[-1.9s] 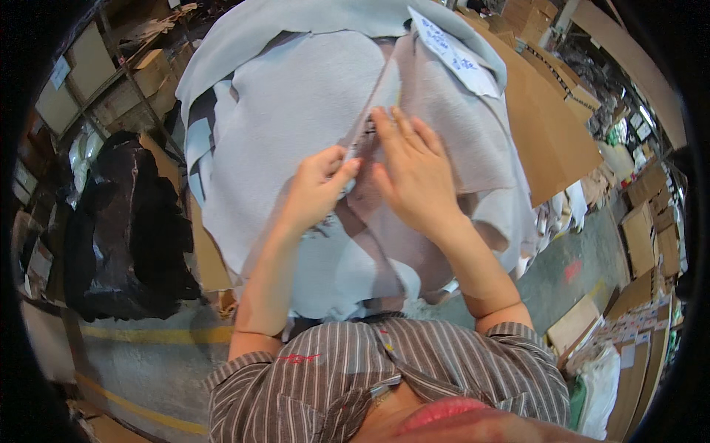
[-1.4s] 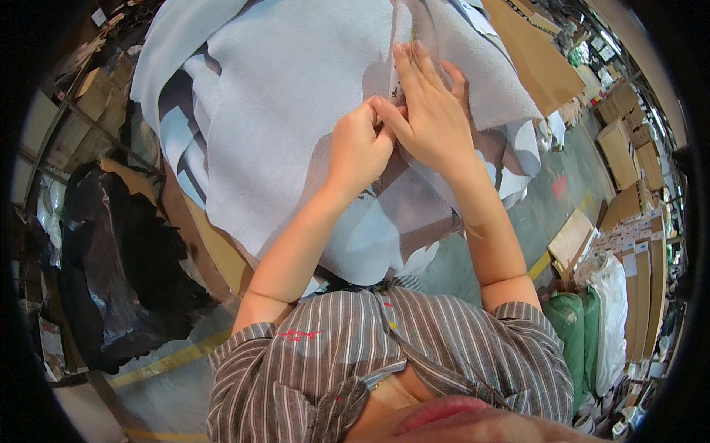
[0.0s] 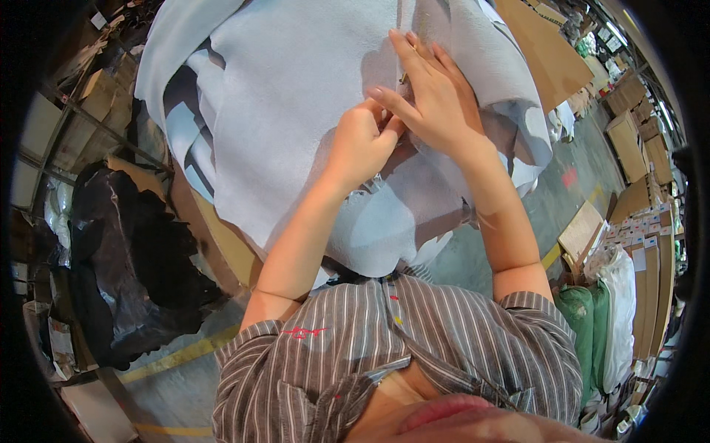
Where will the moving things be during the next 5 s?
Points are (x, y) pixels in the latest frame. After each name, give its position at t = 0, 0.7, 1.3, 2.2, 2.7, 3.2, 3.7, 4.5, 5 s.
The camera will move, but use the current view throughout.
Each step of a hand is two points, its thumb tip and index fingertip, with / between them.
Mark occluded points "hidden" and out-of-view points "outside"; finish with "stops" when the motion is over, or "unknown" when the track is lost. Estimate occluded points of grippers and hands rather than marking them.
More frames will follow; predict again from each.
crumpled black-and-white printed tape: (375, 181) (379, 169) (375, 174) (375, 172) (376, 170) (374, 173) (344, 187) (213, 286) (232, 254)
thin yellow stick tool: (405, 78) (427, 80) (426, 39) (418, 62) (424, 45) (397, 64) (453, 173) outside (576, 99)
left hand: (404, 118)/(399, 118) (404, 109)/(402, 110) (401, 109)/(398, 110) (403, 111)/(402, 102) (401, 109)/(401, 106) (399, 113)/(400, 107) (372, 134)/(371, 120) (177, 268)/(174, 251) (198, 216)/(205, 197)
right hand: (376, 106)/(401, 43) (392, 127)/(418, 62) (380, 112)/(402, 43) (382, 114)/(399, 52) (373, 112)/(388, 61) (368, 137)/(370, 84) (419, 182)/(401, 129) (496, 6)/outside (554, 157)/(547, 150)

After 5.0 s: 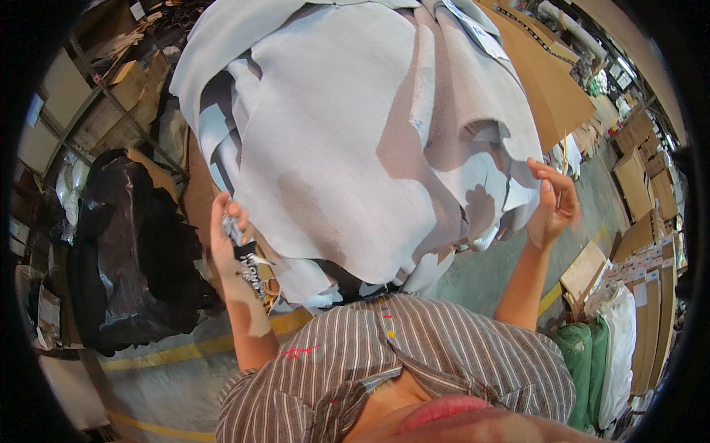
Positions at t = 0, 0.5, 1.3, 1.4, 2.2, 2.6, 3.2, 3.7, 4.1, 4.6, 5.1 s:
crumpled black-and-white printed tape: (242, 253) (354, 220) (420, 294) (426, 285) (309, 380) (261, 388) (250, 398) (261, 404) (258, 352) hidden hidden
thin yellow stick tool: (570, 129) (593, 229) (594, 265) (591, 265) (305, 364) (225, 362) (204, 389) (227, 387) (314, 388) hidden hidden
left hand: (216, 212)/(226, 195) (354, 237)/(334, 180) (416, 287)/(426, 276) (436, 274)/(426, 264) (313, 376)/(315, 350) (254, 389)/(253, 367) (257, 400)/(253, 392) (266, 412)/(261, 407) (254, 360)/(253, 356) (278, 291)/(279, 294) (488, 334)/(487, 327)
right hand: (547, 182)/(540, 175) (584, 252)/(575, 255) (591, 282)/(582, 286) (589, 279)/(578, 285) (305, 395)/(291, 386) (247, 379)/(226, 382) (223, 396)/(220, 400) (246, 409)/(238, 402) (309, 380)/(306, 373) (378, 372)/(374, 365) (491, 329)/(489, 333)

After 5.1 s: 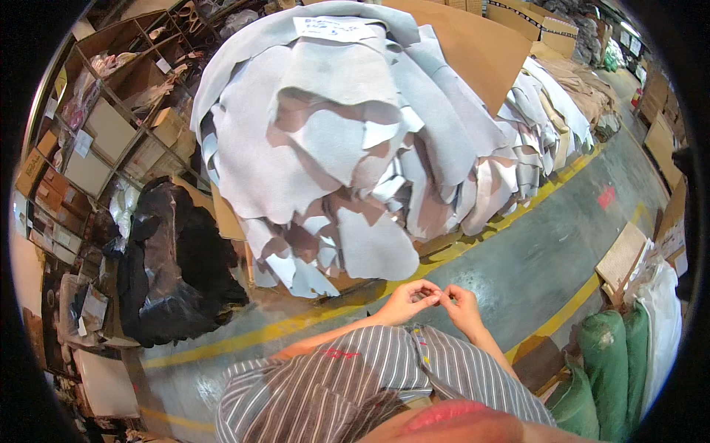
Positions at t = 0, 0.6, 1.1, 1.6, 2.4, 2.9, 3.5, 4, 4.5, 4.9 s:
thin yellow stick tool: hidden hidden (570, 185) (512, 106) (511, 72) (508, 51) hidden hidden (457, 58) hidden
white paper note with blue handwriting: (335, 29) (335, 29) (335, 29) (329, 31) (483, 45) (491, 45) (455, 71) (450, 72) (446, 72) (442, 57)
folded pale grey leather hide: (300, 18) (300, 18) (300, 18) (300, 18) (300, 18) (300, 18) (341, 50) (351, 45) (359, 44) (360, 39)
left hand: (432, 298)/(435, 293) (543, 248)/(539, 248) (506, 84)/(500, 78) (359, 56)/(337, 34) (451, 64)/(458, 49) (430, 67)/(427, 64) (400, 35)/(396, 36) (403, 27)/(400, 24) (424, 21)/(422, 18) (399, 14)/(396, 11)
right hand: (439, 295)/(441, 301) (541, 243)/(534, 248) (570, 195)/(565, 195) (515, 123)/(507, 118) (491, 49)/(489, 48) (500, 55)/(499, 51) (467, 76)/(462, 78) (459, 68)/(456, 67) (453, 68)/(451, 62) (453, 51)/(449, 45)

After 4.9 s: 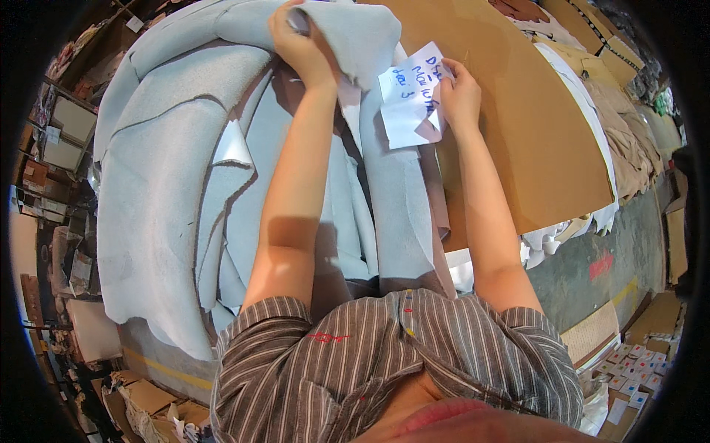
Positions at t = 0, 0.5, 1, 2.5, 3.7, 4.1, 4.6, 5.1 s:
thin yellow stick tool: hidden hidden hidden hidden (362, 37) (264, 28) (325, 89) (438, 150)
white paper note with blue handwriting: (412, 97) (403, 95) (400, 104) (406, 134) (268, 92) (221, 81) stops
folded pale grey leather hide: (305, 22) (296, 18) (311, 25) (288, 26) (219, 4) outside (241, 16) (160, 80)
left hand: (309, 13)/(304, 6) (290, 15)/(291, 8) (392, 22)/(384, 7) (402, 156)/(401, 154) outside outside (258, 30)/(270, 17) (169, 208)/(151, 176)
right hand: (446, 80)/(444, 63) (426, 84)/(431, 64) (402, 145)/(406, 130) (427, 262)/(424, 251) (365, 89)/(325, 68) (290, 69)/(254, 60) (318, 137)/(304, 105) (425, 181)/(418, 161)

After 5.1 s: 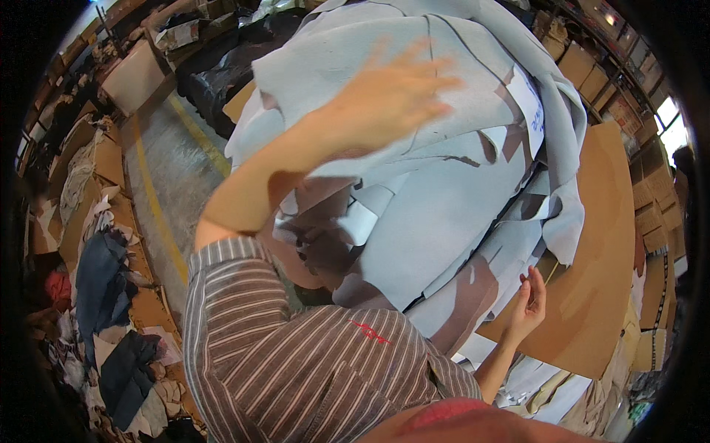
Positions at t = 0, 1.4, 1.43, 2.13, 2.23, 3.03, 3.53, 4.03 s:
thin yellow stick tool: (551, 272) (495, 276) (495, 277) (485, 271) (484, 271) (438, 44) (438, 63) (439, 63)
left hand: (436, 106)/(449, 77) (348, 98)/(341, 67) (348, 96)/(339, 66) (340, 107)/(342, 82) (340, 98)/(344, 74) (354, 63)/(343, 29) (353, 89)/(343, 40) (353, 89)/(354, 41)
right hand: (528, 280)/(535, 266) (482, 297)/(485, 285) (482, 298)/(485, 285) (465, 286)/(467, 274) (466, 284)/(468, 272) (385, 91)/(411, 60) (370, 106)/(416, 60) (368, 108)/(415, 63)

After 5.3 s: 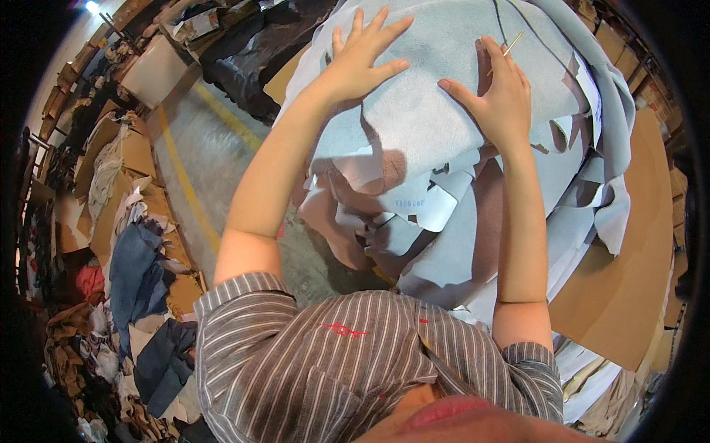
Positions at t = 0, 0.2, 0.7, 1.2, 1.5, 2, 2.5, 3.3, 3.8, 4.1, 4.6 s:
thin yellow stick tool: (511, 45) (511, 46) (510, 45) (511, 44) (512, 45) (513, 46) (512, 45) (514, 45) (511, 45) (511, 46) (359, 107)
left hand: (409, 64)/(416, 28) (395, 85)/(418, 62) (426, 94)/(424, 55) (408, 74)/(419, 57) (409, 78)/(417, 62) (421, 39)/(421, 19) (397, 63)/(384, 31) (421, 64)/(417, 56) (234, 27)/(235, 33) (256, 136)/(253, 141) (295, 258)/(292, 262)
right hand: (445, 85)/(487, 43) (443, 86)/(485, 44) (445, 84)/(484, 41) (445, 85)/(486, 43) (444, 83)/(486, 40) (445, 85)/(486, 44) (446, 86)/(486, 47) (447, 86)/(489, 46) (448, 86)/(487, 48) (447, 84)/(486, 44) (349, 162)/(337, 127)

